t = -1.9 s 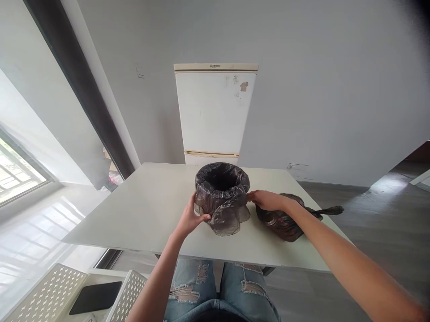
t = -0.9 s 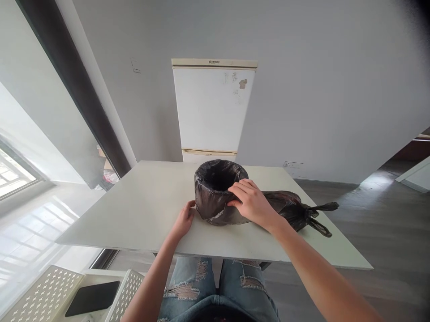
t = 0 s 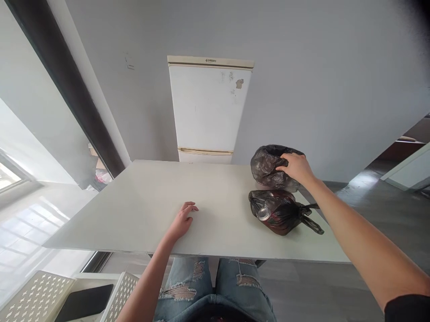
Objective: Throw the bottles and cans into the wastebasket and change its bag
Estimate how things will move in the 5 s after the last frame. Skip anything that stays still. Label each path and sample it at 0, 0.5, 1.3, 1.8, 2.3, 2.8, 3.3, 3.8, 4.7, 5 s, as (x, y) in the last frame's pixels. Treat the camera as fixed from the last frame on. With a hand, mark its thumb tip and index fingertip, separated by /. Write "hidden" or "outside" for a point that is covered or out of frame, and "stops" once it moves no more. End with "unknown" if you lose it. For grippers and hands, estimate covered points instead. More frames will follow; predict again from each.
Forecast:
wastebasket lined with a black bag: (274, 168) (278, 168) (283, 171) stops
loose black trash bag with handles: (277, 211) (277, 211) (263, 207) (230, 198) (231, 194) (225, 186) (221, 189) (220, 189) (215, 189) (213, 190)
left hand: (187, 220)/(197, 212) (188, 220)/(197, 212) (189, 218)/(197, 213) (196, 213)/(199, 211) (210, 204)/(219, 197) (208, 199)/(210, 201) (208, 203)/(213, 204) (207, 200)/(209, 200) (208, 199)/(210, 201) (213, 201)/(215, 198)
right hand: (274, 165)/(279, 160) (274, 169)/(278, 162) (268, 213)/(268, 213) (228, 233)/(221, 228) (233, 212)/(227, 210) (235, 199)/(230, 198) (232, 203)/(226, 204) (235, 194)/(236, 201) (230, 200)/(227, 202) (226, 204)/(226, 204)

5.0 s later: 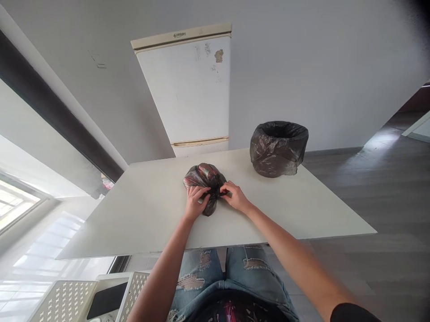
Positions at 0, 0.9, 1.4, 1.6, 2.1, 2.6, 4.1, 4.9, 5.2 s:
left hand: (208, 194)/(210, 190) (190, 188)/(193, 185) (192, 188)/(193, 189) (183, 189)/(185, 189) (176, 192)/(178, 192) (191, 187)/(190, 182) (183, 189)/(184, 186) (198, 191)/(202, 188) (197, 194)/(203, 194)
right hand: (222, 194)/(221, 195) (238, 185)/(235, 183) (224, 187)/(222, 189) (230, 182)/(227, 185) (239, 179)/(237, 180) (237, 181)/(236, 176) (240, 187)/(239, 182) (218, 195)/(211, 190) (229, 188)/(224, 177)

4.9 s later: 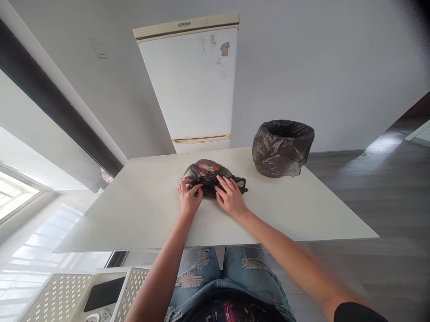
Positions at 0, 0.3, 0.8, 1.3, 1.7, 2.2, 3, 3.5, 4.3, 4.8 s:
clear plastic bottle with teal cap: hidden hidden hidden (218, 184) (220, 180) (223, 186) (209, 200) (135, 174) (142, 174) (142, 174)
left hand: (199, 188)/(203, 185) (197, 192)/(204, 192) (197, 189)/(197, 175) (200, 189)/(201, 179) (204, 190)/(206, 184) (201, 192)/(207, 186) (206, 215)/(206, 201) (151, 184)/(138, 182) (166, 178)/(160, 175) (213, 196)/(214, 183)
right hand: (219, 194)/(212, 189) (230, 187)/(225, 175) (224, 191)/(218, 190) (226, 186)/(225, 183) (233, 180)/(232, 176) (248, 172)/(244, 170) (242, 180)/(230, 173) (232, 189)/(243, 198) (222, 191)/(232, 203) (229, 184)/(234, 194)

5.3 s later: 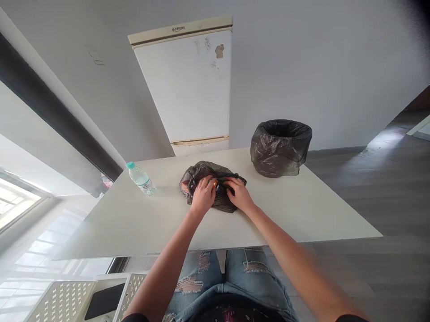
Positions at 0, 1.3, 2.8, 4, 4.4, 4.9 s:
orange soda can: hidden (212, 184) (161, 181) stops
left hand: (213, 188)/(217, 180) (211, 190)/(215, 179) (174, 182)/(157, 175) (179, 190)/(174, 190) (193, 204)/(190, 197) (195, 201)/(190, 183)
right hand: (230, 189)/(223, 185) (228, 193)/(220, 186) (229, 194)/(221, 192) (225, 192)/(220, 192) (222, 193)/(219, 195) (221, 192)/(218, 193)

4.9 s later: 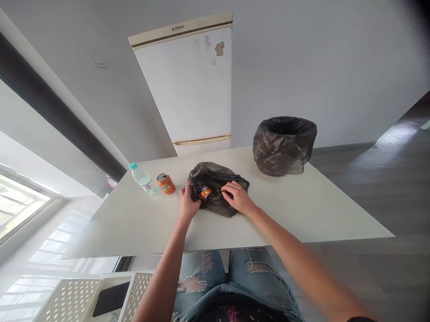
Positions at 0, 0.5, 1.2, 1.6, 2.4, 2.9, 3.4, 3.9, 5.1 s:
loose black trash bag with handles: (217, 188) (221, 189) (221, 193) (220, 193) (220, 193) (220, 193) (221, 190) (224, 193) (223, 200)
orange soda can: (206, 192) (219, 194) (224, 183) (223, 185) (163, 199) stops
left hand: (197, 201)/(192, 183) (200, 205)/(202, 192) (198, 203)/(199, 193) (215, 203)/(204, 184) (175, 203)/(162, 200) (174, 205)/(157, 202) (208, 205)/(211, 201) (227, 214)/(227, 216) (223, 220)/(220, 231)
right hand: (224, 191)/(220, 193) (217, 201)/(217, 189) (229, 189)/(230, 179) (232, 194)/(231, 180) (232, 199)/(218, 192) (231, 192)/(224, 197) (230, 185)/(233, 194) (238, 187)/(232, 174) (230, 188)/(232, 192)

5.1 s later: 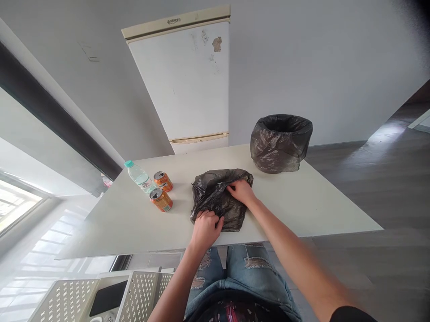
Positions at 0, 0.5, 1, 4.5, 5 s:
clear plastic bottle with teal cap: hidden hidden hidden (99, 207) (128, 200)
left hand: (221, 218)/(217, 228) (218, 217)/(216, 228) (218, 217)/(216, 229) (130, 202)/(105, 201) (144, 202)/(124, 201)
right hand: (227, 186)/(229, 190) (225, 186)/(225, 185) (230, 184)/(225, 177) (232, 177)/(230, 185) (232, 179)/(226, 179)

